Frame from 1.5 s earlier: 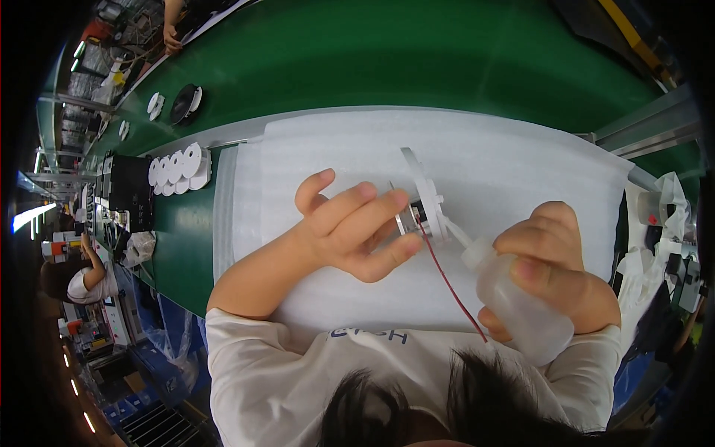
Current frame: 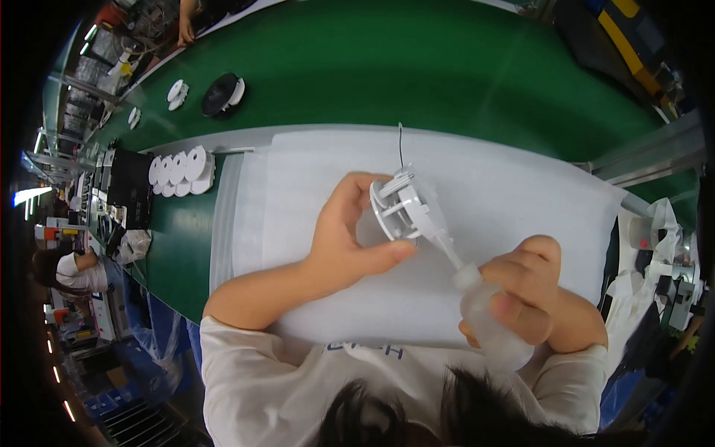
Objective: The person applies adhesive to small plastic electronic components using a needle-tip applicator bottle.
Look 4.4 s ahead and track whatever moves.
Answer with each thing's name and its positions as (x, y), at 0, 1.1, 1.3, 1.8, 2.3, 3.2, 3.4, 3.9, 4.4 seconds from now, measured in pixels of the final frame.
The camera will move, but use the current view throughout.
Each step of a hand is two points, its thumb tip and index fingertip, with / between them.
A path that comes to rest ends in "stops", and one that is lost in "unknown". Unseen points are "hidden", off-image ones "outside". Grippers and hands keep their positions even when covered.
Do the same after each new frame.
translucent needle-tip glue bottle: (494, 321) (505, 193) (502, 193) (504, 194) (510, 186) (510, 188) (525, 189) (535, 339) (521, 338)
white plastic component with wire: (404, 208) (408, 70) (405, 76) (494, 94) stops
white plastic component with wire: (178, 94) (178, 94) (178, 94) (178, 94) (178, 94) (247, 82) (298, 63) (443, 226) (445, 241)
left hand: (409, 250)/(394, 189) (425, 92)/(387, 68) (424, 98)/(385, 78) (403, 175)/(390, 170) (331, 111)/(319, 106) (265, 77)/(236, 88) (310, 81)/(283, 64) (415, 233)/(418, 237) (416, 261)/(419, 267)
right hand: (464, 315)/(496, 302) (522, 200)/(482, 173) (514, 194)/(477, 176) (530, 170)/(487, 189) (535, 163)/(498, 174) (534, 169)/(495, 176) (557, 184)/(506, 172) (490, 348)/(531, 319) (477, 343)/(514, 320)

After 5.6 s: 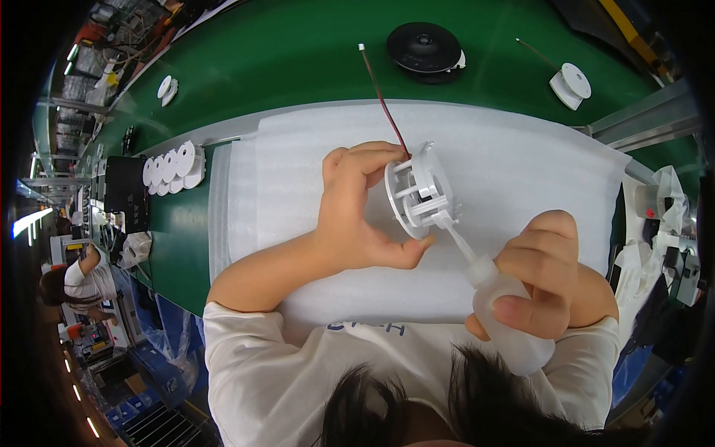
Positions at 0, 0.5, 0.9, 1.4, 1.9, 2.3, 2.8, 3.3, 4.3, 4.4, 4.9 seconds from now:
translucent needle-tip glue bottle: (511, 316) (511, 313) (512, 315) (548, 268) (523, 140) (517, 144) (571, 194) (551, 294) (516, 299) (516, 299) (511, 304)
white plastic component with wire: (419, 192) (410, 188) (401, 179) (371, 131) (523, 56) stops
white plastic component with wire: (168, 91) (168, 91) (168, 91) (168, 91) (168, 91) (199, 67) (257, 51) (437, 194) (436, 201) (436, 201) (427, 196)
left hand: (419, 237)/(397, 158) (414, 240)/(395, 161) (396, 220)/(395, 157) (369, 155)/(371, 114) (313, 26)/(283, 38) (226, 63)/(200, 73) (290, 62)/(261, 43) (422, 207)/(432, 212) (419, 210)/(432, 191) (421, 211)/(432, 190) (417, 220)/(416, 166)
right hand: (468, 315)/(504, 306) (469, 306)/(501, 297) (470, 305)/(504, 299) (496, 306)/(516, 233) (539, 138)/(496, 129) (531, 135)/(493, 124) (567, 220)/(553, 155) (501, 320)/(563, 269) (468, 299)/(515, 279) (467, 297)/(514, 277) (466, 301)/(516, 290)

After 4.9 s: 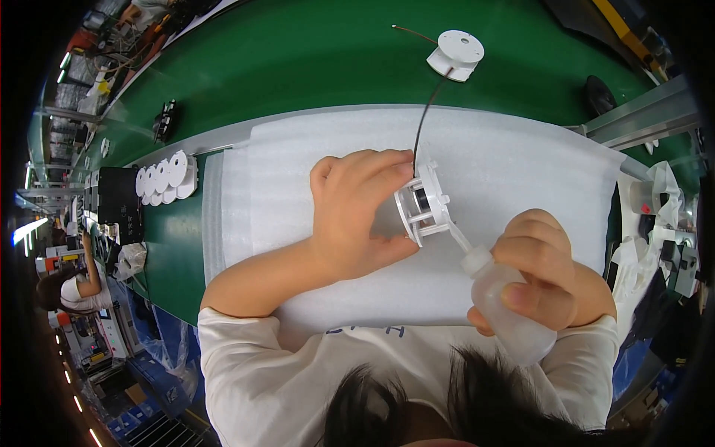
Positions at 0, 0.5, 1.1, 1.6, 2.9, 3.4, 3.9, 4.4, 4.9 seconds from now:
translucent needle-tip glue bottle: (511, 310) (510, 311) (506, 313) (521, 241) (413, 168) (379, 155) (366, 153) (339, 145) (344, 149)
white plastic component with wire: (423, 203) (419, 199) (404, 180) (375, 69) (432, 59) stops
left hand: (413, 227)/(410, 173) (419, 246)/(402, 163) (393, 206)/(410, 164) (333, 83)/(322, 59) (423, 198)/(428, 164) (393, 178)/(391, 150) (378, 172)/(377, 145) (363, 170)/(360, 145) (367, 177)/(364, 147)
right hand: (465, 308)/(515, 296) (464, 312)/(514, 300) (461, 308)/(511, 300) (469, 273)/(507, 207) (553, 315)/(565, 281) (549, 344)/(584, 322) unknown

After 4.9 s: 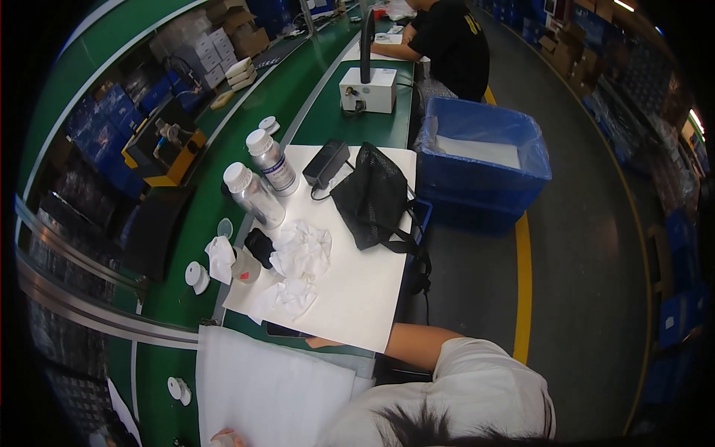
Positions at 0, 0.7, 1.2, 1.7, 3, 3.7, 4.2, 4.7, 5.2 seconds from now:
translucent needle-tip glue bottle: (222, 440) (224, 441) (224, 440) (221, 440) (221, 440) (225, 432) (231, 428) (232, 424) (237, 406)
smartphone: hidden hidden hidden hidden hidden hidden (299, 311) (302, 305) (316, 285)
left hand: (240, 437)/(225, 431) (241, 436)/(227, 432) (239, 435)/(229, 432) (237, 436)/(226, 433) (238, 437)/(225, 432) (236, 429)/(224, 423) (245, 426)/(231, 420) (246, 424)/(232, 418) (247, 407)/(232, 402)

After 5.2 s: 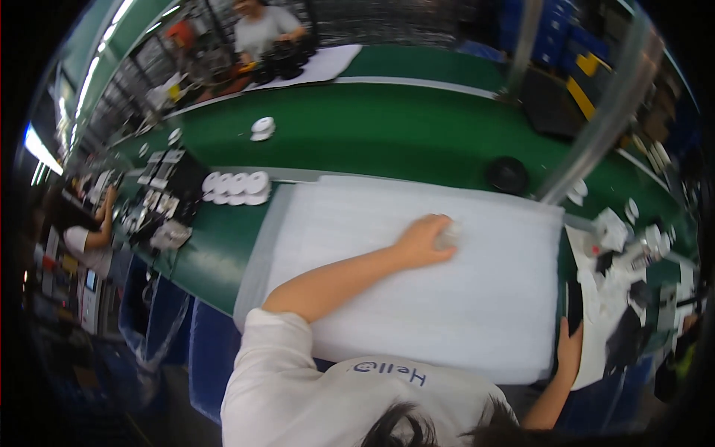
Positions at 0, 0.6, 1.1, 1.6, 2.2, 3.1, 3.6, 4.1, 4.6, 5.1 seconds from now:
translucent needle-tip glue bottle: (447, 235) (454, 228) (448, 203) (446, 208) (455, 206) (497, 219) (496, 217) (495, 213) (497, 213) (491, 242)
white plastic component with wire: (263, 129) (263, 129) (263, 129) (263, 129) (298, 128) (344, 120) (364, 152) (365, 150) (367, 157) (403, 166)
left hand: (451, 250)/(449, 228) (462, 242)/(454, 219) (426, 216)/(421, 185) (319, 156)/(309, 150) (316, 145)/(299, 141) (365, 141)/(346, 130) (397, 198)/(373, 167) (398, 201)/(382, 172) (398, 206)/(384, 177) (402, 217)/(407, 218)
right hand: (565, 320)/(586, 314) (479, 291)/(481, 257) (447, 221)/(449, 193) (440, 229)/(445, 200) (442, 229)/(459, 196) (482, 228)/(491, 204) (489, 223)/(491, 206) (490, 217)/(491, 203) (496, 213)/(491, 203) (460, 265)/(481, 218)

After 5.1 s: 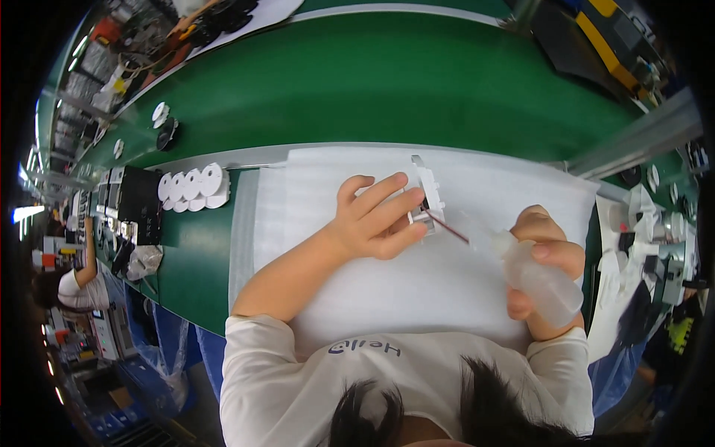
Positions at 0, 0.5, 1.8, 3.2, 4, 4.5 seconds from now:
translucent needle-tip glue bottle: (541, 283) (515, 300) (498, 312) (494, 172) (503, 166) (499, 165)
white plastic component with wire: (426, 199) (441, 231) (424, 211) (374, 98) (414, 110) (414, 110)
left hand: (410, 210)/(420, 225) (417, 243)/(428, 268) (423, 245)/(400, 182) (393, 109)/(360, 92) (240, 164)/(211, 174) (227, 175)/(209, 186)
right hand: (495, 303)/(533, 250) (472, 310)/(500, 275) (462, 319)/(491, 303) (505, 159)/(479, 164) (513, 153)/(491, 154) (509, 155)/(489, 154)

